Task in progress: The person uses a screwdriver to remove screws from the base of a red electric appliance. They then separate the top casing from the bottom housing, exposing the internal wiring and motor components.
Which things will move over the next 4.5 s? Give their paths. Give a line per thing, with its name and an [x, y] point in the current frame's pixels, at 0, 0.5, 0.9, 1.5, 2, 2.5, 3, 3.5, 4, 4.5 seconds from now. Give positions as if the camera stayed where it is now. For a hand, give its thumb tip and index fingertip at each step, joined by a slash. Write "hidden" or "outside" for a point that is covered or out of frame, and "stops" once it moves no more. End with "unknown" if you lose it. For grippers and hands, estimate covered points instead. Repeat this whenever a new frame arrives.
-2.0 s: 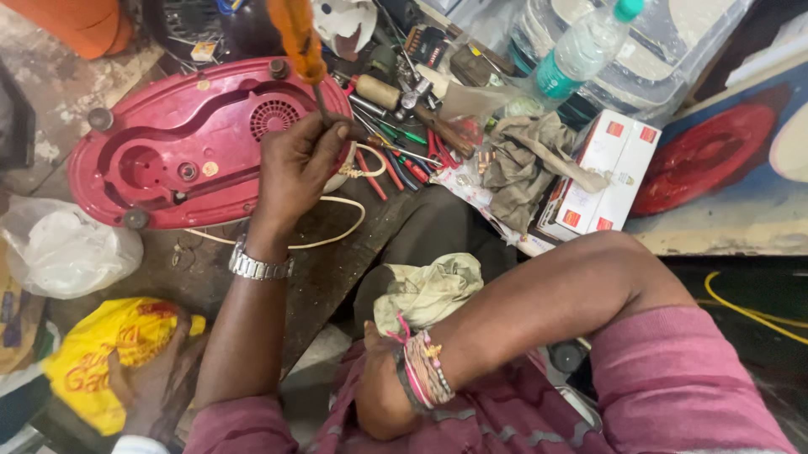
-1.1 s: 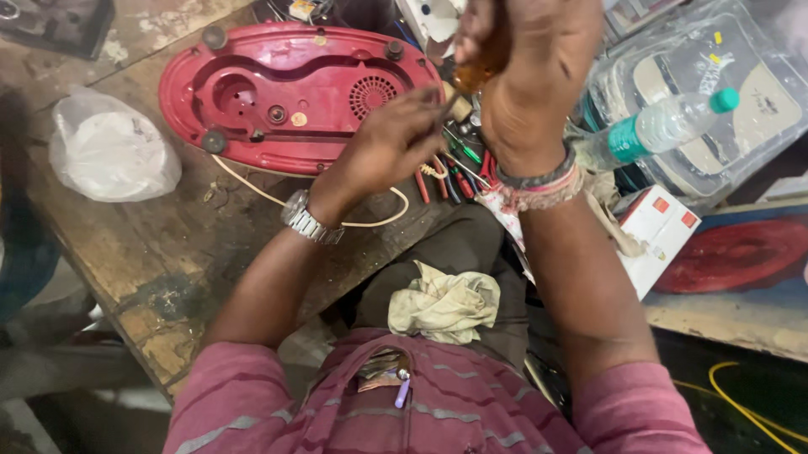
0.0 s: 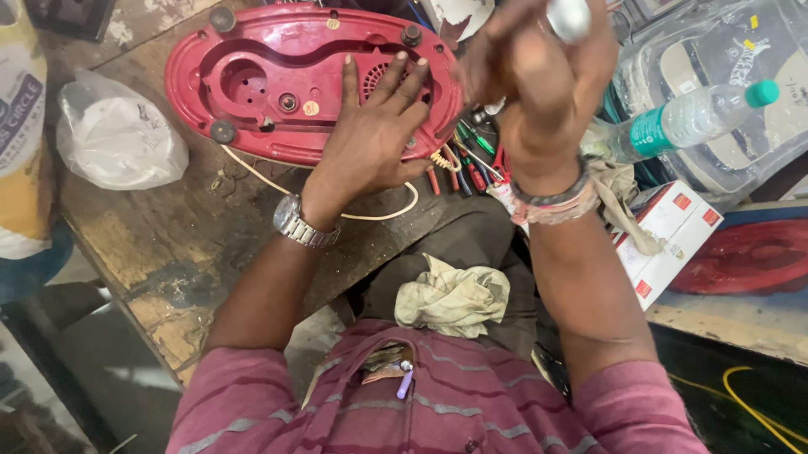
red and cream mixer grinder base: [313, 86] [315, 93] [332, 136] [339, 142] [339, 141] [337, 137] [322, 105] [312, 80] [313, 82] [315, 94]
orange-handled screwdriver: [511, 73] [521, 76] [631, 167] [634, 207] [621, 211] [595, 210] [534, 127] [462, 17] [498, 47] [486, 53]
left hand: [427, 169]/[421, 113] [430, 174]/[425, 123] [448, 196]/[447, 158] [451, 192]/[451, 168] [450, 193]/[450, 169] [451, 192]/[451, 167] [441, 178]/[437, 132] [429, 144]/[422, 92] [428, 151]/[419, 97] [430, 152]/[420, 97]
right hand: [560, 75]/[528, 24] [562, 43]/[507, 34] [602, 170]/[725, 139] [613, 204]/[752, 213] [598, 205]/[735, 219] [555, 207]/[693, 221] [511, 145]/[593, 77] outside outside/[496, 1] outside

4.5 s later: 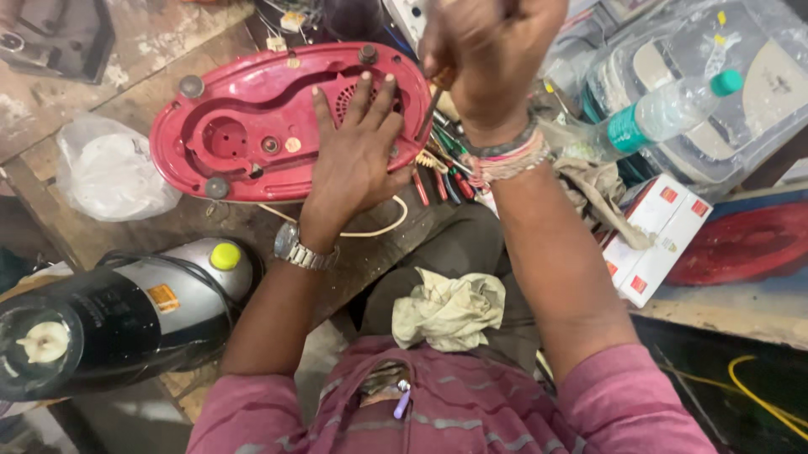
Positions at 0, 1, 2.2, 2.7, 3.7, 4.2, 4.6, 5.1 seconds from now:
red and cream mixer grinder base: [290, 124] [303, 134] [311, 147] [309, 144] [315, 148] [315, 148] [313, 148] [318, 137]
orange-handled screwdriver: [446, 76] [502, 87] [535, 178] [570, 145] [605, 192] [583, 193] [529, 230] [526, 59]
left hand: [410, 169]/[395, 116] [424, 182]/[413, 148] [427, 200]/[423, 158] [429, 194]/[420, 155] [435, 199]/[428, 158] [434, 204]/[428, 155] [429, 200]/[427, 155] [439, 203]/[438, 164]
right hand: outside/[451, 16] [480, 99]/[527, 22] [509, 190]/[584, 169] [525, 175]/[595, 140] [579, 192]/[716, 198] [549, 196]/[679, 200] [489, 232]/[551, 213] [487, 74]/[545, 10]

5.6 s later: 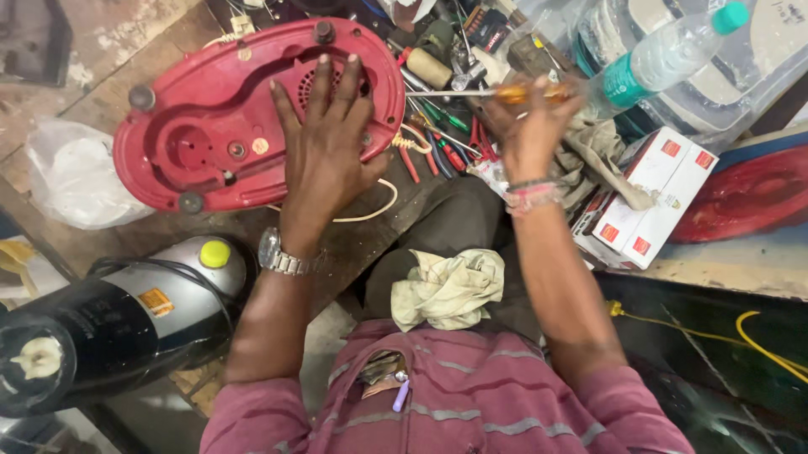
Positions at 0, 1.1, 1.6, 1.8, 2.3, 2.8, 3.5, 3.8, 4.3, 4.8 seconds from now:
red and cream mixer grinder base: [260, 116] [250, 113] [228, 137] [214, 138] [275, 129] [295, 115] [267, 141] [272, 121] [270, 153] [272, 98]
orange-handled screwdriver: [515, 95] [445, 126] stops
black-taped screwdriver with removable shaft: hidden [468, 112] [402, 187] [423, 176] [474, 109] [432, 88] [466, 57] [448, 56] [392, 47] [501, 72]
left hand: [384, 159]/[365, 114] [374, 141]/[343, 99] [358, 160]/[304, 107] [362, 157]/[325, 123] [361, 152]/[343, 154] [347, 150]/[300, 101] [324, 192]/[332, 160] [380, 154]/[374, 131] [353, 129]/[344, 95] [381, 160]/[372, 91]
right hand: [544, 79]/[567, 73] [486, 163]/[480, 158] [432, 218]/[421, 214] [445, 211]/[434, 208] [441, 157]/[449, 154] [408, 140]/[423, 131] [424, 115]/[438, 103] [418, 108]/[427, 96] [394, 101]/[392, 73] [491, 122]/[485, 130]

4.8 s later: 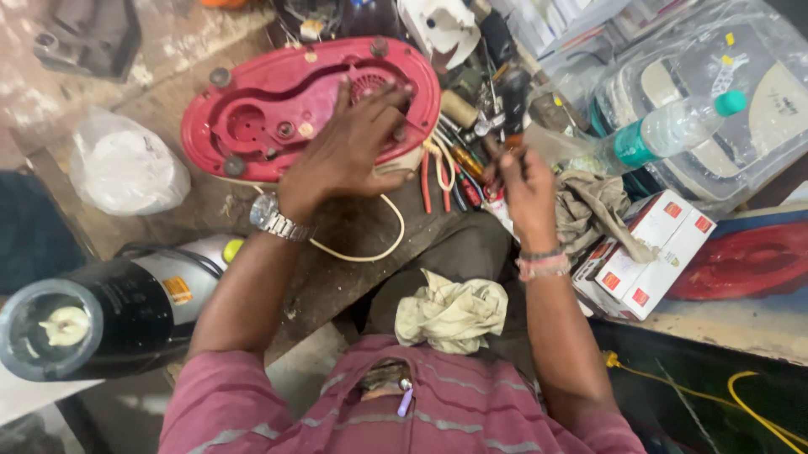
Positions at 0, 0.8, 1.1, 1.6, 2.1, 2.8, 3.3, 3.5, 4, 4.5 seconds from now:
red and cream mixer grinder base: [311, 111] [305, 124] [305, 124] [305, 124] [305, 124] [308, 123] [306, 118] [303, 116] [299, 115] [299, 130]
black-taped screwdriver with removable shaft: [513, 111] [352, 72] [369, 82] [416, 119] [445, 141] [538, 73] [467, 39] [466, 39] [459, 55] [451, 69]
left hand: [399, 175]/[398, 115] [356, 64]/[364, 59] [369, 80]/[381, 78] [418, 119]/[411, 103] [460, 161]/[448, 113] [411, 177]/[414, 108] [424, 166]/[415, 91] [433, 124]/[424, 115] [439, 122]/[440, 112] [441, 132]/[435, 127]
right hand: [501, 154]/[495, 160] [502, 177]/[504, 164] [518, 161]/[519, 149] [469, 150]/[467, 139] [457, 193]/[471, 114] [478, 102]/[526, 56] [432, 75]/[478, 18] [428, 72]/outside [449, 1]/[446, 12] [473, 26]/[456, 64]

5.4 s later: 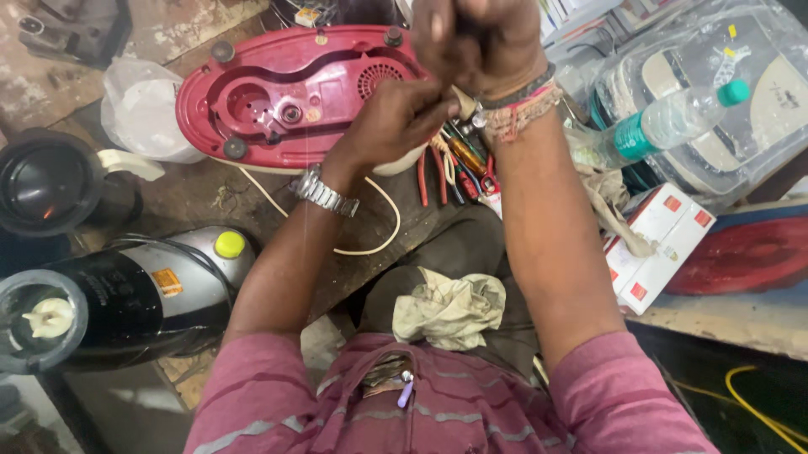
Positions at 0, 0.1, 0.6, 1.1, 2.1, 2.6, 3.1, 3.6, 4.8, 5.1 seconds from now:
red and cream mixer grinder base: [309, 100] [308, 99] [302, 103] [301, 116] [310, 118] [315, 131] [333, 167] [330, 160] [312, 99] [313, 100]
black-taped screwdriver with removable shaft: [465, 44] [472, 26] [469, 38] [484, 47] [456, 43] [585, 81] [641, 211] [634, 194] hidden hidden
left hand: [453, 109]/[437, 113] [449, 105]/[443, 105] [447, 135]/[443, 106] [418, 175]/[423, 96] [421, 166]/[424, 95] [426, 197]/[436, 114] [443, 226]/[458, 158] [444, 217]/[451, 147] [408, 172]/[421, 87] [407, 176]/[420, 89]
right hand: outside/[452, 44] outside/[460, 30] outside/[485, 6] outside/[490, 20] [474, 22]/[440, 48] [524, 88]/[595, 35] [596, 213]/[687, 179] [580, 186]/[651, 172] [454, 133]/[455, 135] [444, 133]/[452, 122]

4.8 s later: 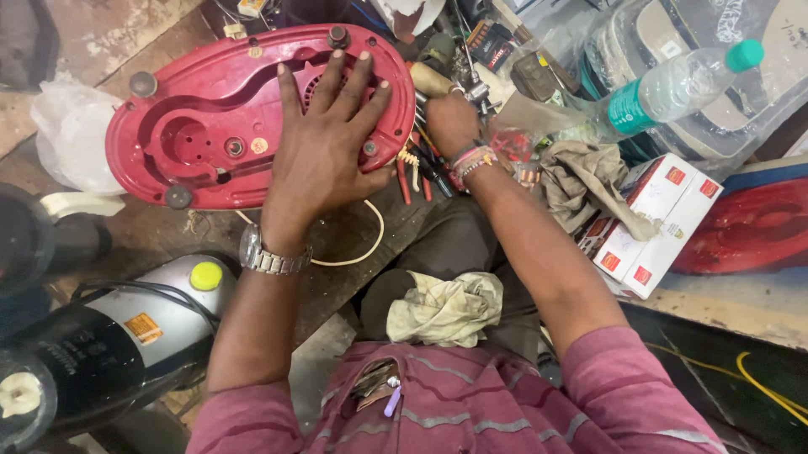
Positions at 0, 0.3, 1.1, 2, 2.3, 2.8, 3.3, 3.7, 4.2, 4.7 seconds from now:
red and cream mixer grinder base: [260, 119] [263, 120] [261, 130] [262, 136] [271, 139] [284, 149] [281, 149] stops
small green-handled screwdriver: hidden hidden hidden [441, 61] [506, 60] [515, 149] [475, 154] [468, 159] [468, 138] [498, 164]
left hand: [385, 177]/[387, 83] [384, 182]/[387, 84] [388, 184]/[384, 92] [387, 189]/[386, 99] [402, 195]/[399, 105] [412, 211]/[416, 123] [416, 210]/[415, 122] [412, 212]/[415, 121] [411, 210]/[415, 122] [409, 205]/[411, 114]
right hand: [434, 113]/[435, 114] [424, 114]/[430, 100] [410, 118]/[426, 113] [427, 81]/[435, 56] [490, 79]/[513, 44] [500, 154]/[509, 135] [456, 159]/[468, 144] [449, 162]/[461, 148] [442, 157]/[454, 144] [477, 158]/[492, 146]

